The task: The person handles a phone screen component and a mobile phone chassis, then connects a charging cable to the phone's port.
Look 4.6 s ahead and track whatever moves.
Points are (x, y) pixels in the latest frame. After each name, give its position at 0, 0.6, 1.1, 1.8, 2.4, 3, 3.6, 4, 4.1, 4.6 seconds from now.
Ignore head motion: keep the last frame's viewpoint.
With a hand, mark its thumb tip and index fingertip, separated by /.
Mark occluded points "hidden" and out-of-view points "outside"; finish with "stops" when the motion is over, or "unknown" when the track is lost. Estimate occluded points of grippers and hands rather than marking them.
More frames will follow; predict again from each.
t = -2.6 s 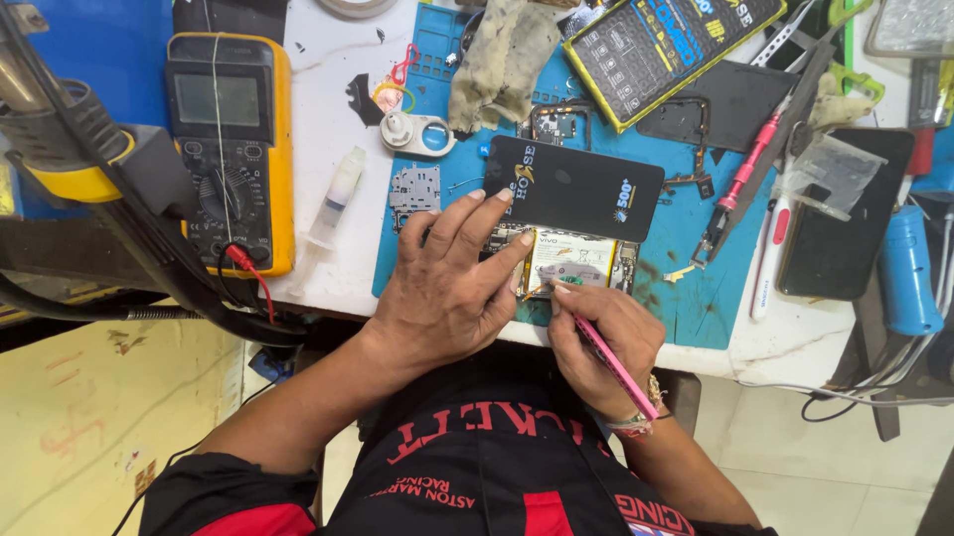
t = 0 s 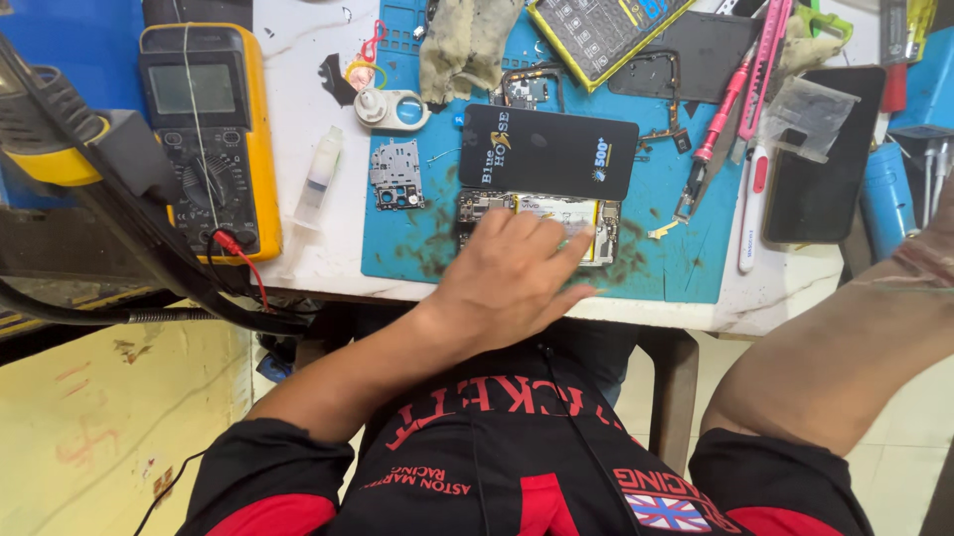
black smartphone: hidden hidden (890, 168) (716, 224) (415, 226) (320, 186) (353, 190) (319, 213) stops
bundle of white charging cables: (875, 347) (875, 347) (875, 347) (875, 347) (875, 347) (875, 347) (875, 347) (835, 438) (839, 459) (765, 453)
left hand: (583, 294)/(587, 235) (614, 280)/(609, 209) (612, 266)/(603, 214) (617, 343)/(600, 236) (476, 279)/(411, 174) (386, 227)/(270, 154) (402, 231)/(354, 193) (687, 459)/(732, 392) (748, 474)/(779, 429) (672, 442)/(640, 426)

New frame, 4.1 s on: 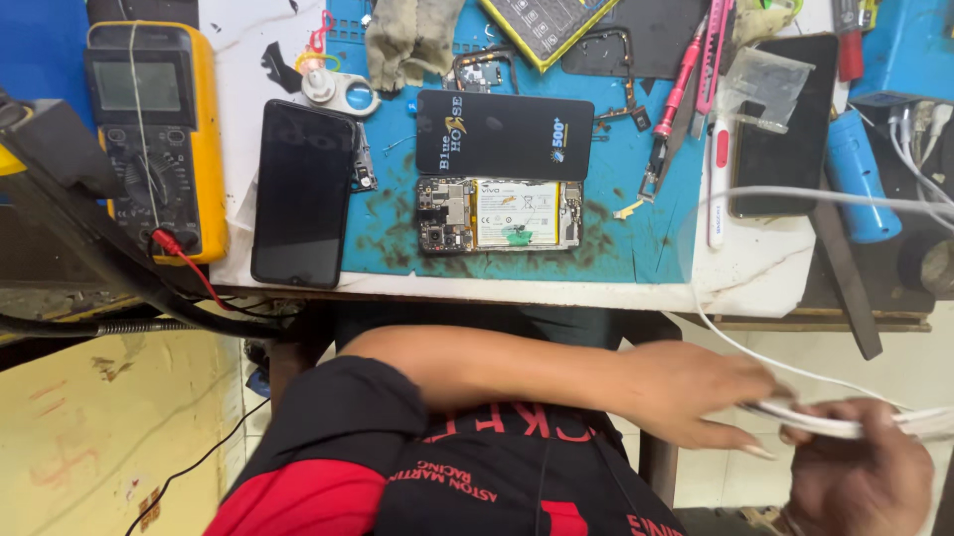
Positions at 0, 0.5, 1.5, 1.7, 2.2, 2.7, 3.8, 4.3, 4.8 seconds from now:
bundle of white charging cables: (827, 423) (756, 423) (659, 379) (660, 326) (672, 322) (661, 317) (626, 318) (632, 327) (642, 310)
left hand: (743, 450)/(774, 406) (665, 418)/(634, 405) (611, 490)/(638, 483) (546, 360)/(555, 334) (505, 270)/(479, 207) (507, 260)/(486, 205) (550, 303)/(559, 283) (546, 380)/(530, 359) (583, 292)/(556, 277)
right hand: (889, 428)/(853, 432) (905, 467)/(865, 449) (736, 281)/(681, 254) (767, 236)/(733, 227) (692, 231)/(690, 221) (672, 252)/(664, 239) (634, 323)/(637, 297) (652, 238)/(659, 218) (619, 233)/(623, 217)

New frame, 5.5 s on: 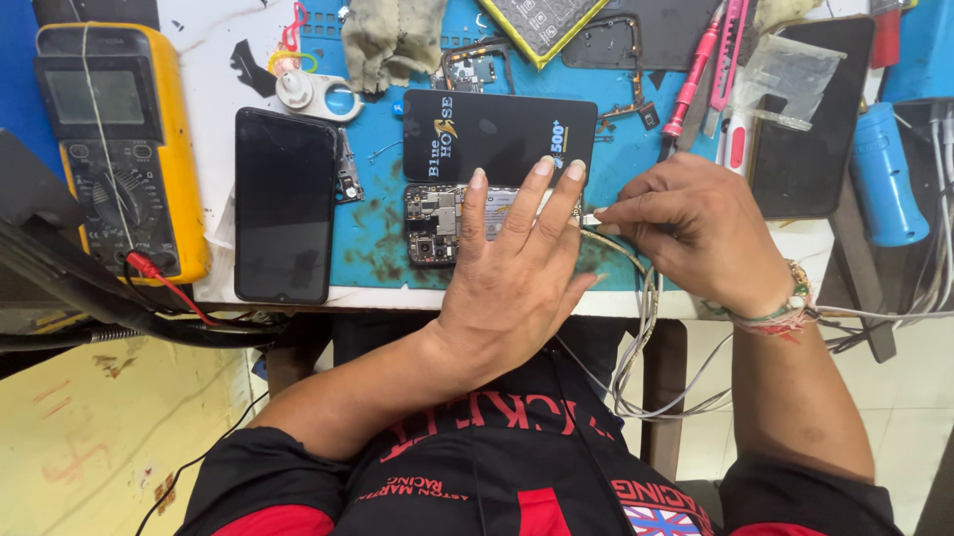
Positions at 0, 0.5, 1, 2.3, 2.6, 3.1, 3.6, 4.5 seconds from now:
bundle of white charging cables: (647, 305) (633, 334) (620, 304) (647, 354) (657, 340) (645, 345) (644, 343) (661, 330)
left hand: (588, 282)/(568, 221) (584, 260)/(570, 230) (566, 314)/(551, 305) (548, 366)/(533, 352) (546, 352)/(534, 333) (557, 348)/(559, 287) (557, 346)/(570, 330) (553, 359)/(565, 342)
right hand: (622, 232)/(611, 217) (609, 253)/(602, 219) (598, 300)/(600, 264) (763, 385)/(775, 388) (589, 364)/(606, 345) (573, 382)/(579, 368) (577, 386)/(593, 361) (589, 347)/(586, 345)

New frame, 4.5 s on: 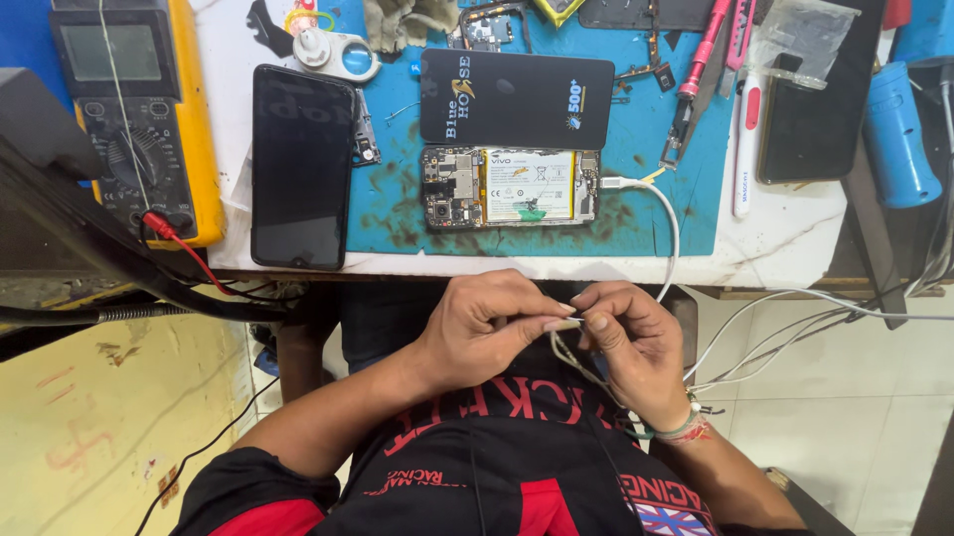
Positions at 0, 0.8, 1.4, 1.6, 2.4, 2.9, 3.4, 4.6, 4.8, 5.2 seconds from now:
bundle of white charging cables: (657, 301) (668, 318) (640, 343) (636, 334) (635, 324) (655, 286) (656, 285) (665, 291) stops
left hand: (552, 326)/(565, 309) (521, 302)/(511, 274) (532, 235)/(526, 193) (532, 231)/(527, 189) (529, 230)/(526, 188) (526, 222)/(521, 180) (526, 218)/(518, 179) (532, 271)/(478, 287) stops
right hand: (587, 319)/(584, 319) (575, 347)/(572, 318) (583, 208)/(575, 158) (583, 206)/(575, 152) (607, 204)/(588, 166) (610, 189)/(579, 156) (621, 182)/(594, 155) (623, 165)/(605, 128) (627, 164)/(612, 131) (643, 158)/(628, 140)

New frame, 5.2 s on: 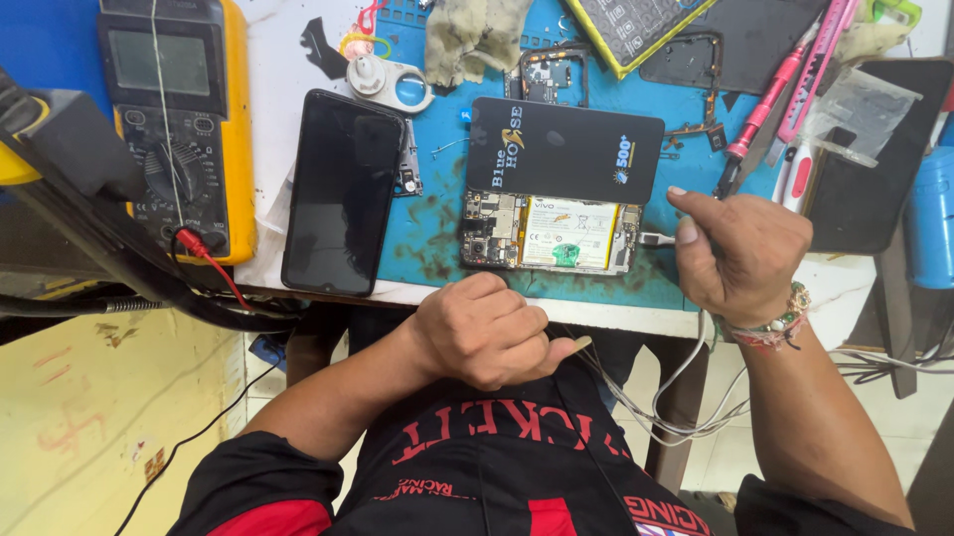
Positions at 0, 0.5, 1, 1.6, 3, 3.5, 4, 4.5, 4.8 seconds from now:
left hand: (569, 335)/(510, 347) (542, 275)/(511, 224) (551, 269)/(519, 201) (548, 259)/(518, 203) (543, 250)/(517, 205) stops

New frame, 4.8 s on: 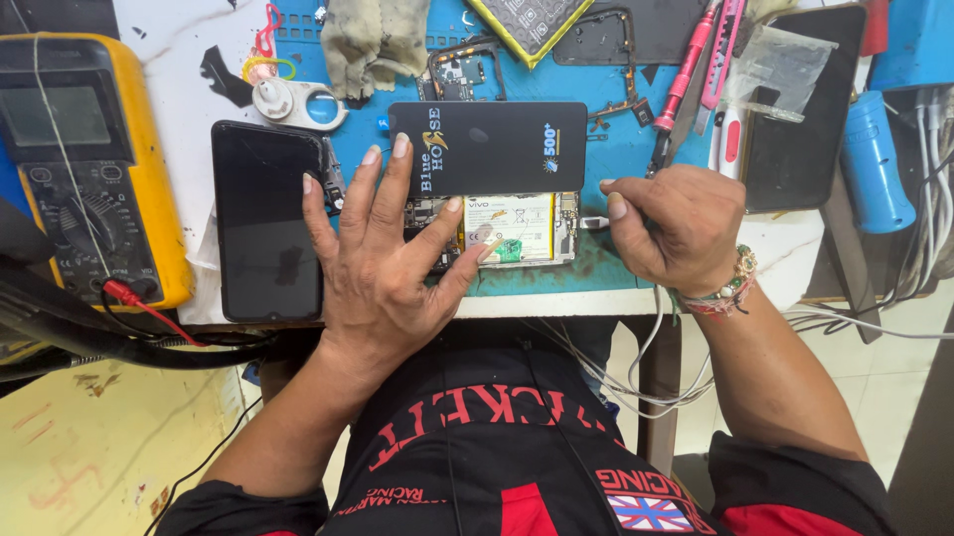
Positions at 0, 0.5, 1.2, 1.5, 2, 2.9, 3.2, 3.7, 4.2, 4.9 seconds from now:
bundle of white charging cables: (654, 328) (653, 327) (655, 329) (655, 334) (649, 344) (652, 349) (651, 351) (646, 362) stops
left hand: (484, 250)/(453, 208) (481, 249)/(453, 206) (481, 250)/(454, 205) (485, 252)/(453, 206) (562, 297)/(550, 246) (578, 279)/(569, 224) (578, 280)/(570, 222) (579, 280)/(571, 223) (578, 281)/(570, 222) (571, 276)/(569, 221)
right hand: (620, 193)/(615, 192) (619, 192)/(613, 191) (620, 188)/(614, 190) (623, 187)/(617, 189) (611, 227)/(608, 205) (626, 231)/(606, 209) (613, 231)/(623, 203) (608, 236)/(634, 195) (610, 229)/(609, 212) (595, 231)/(592, 206)

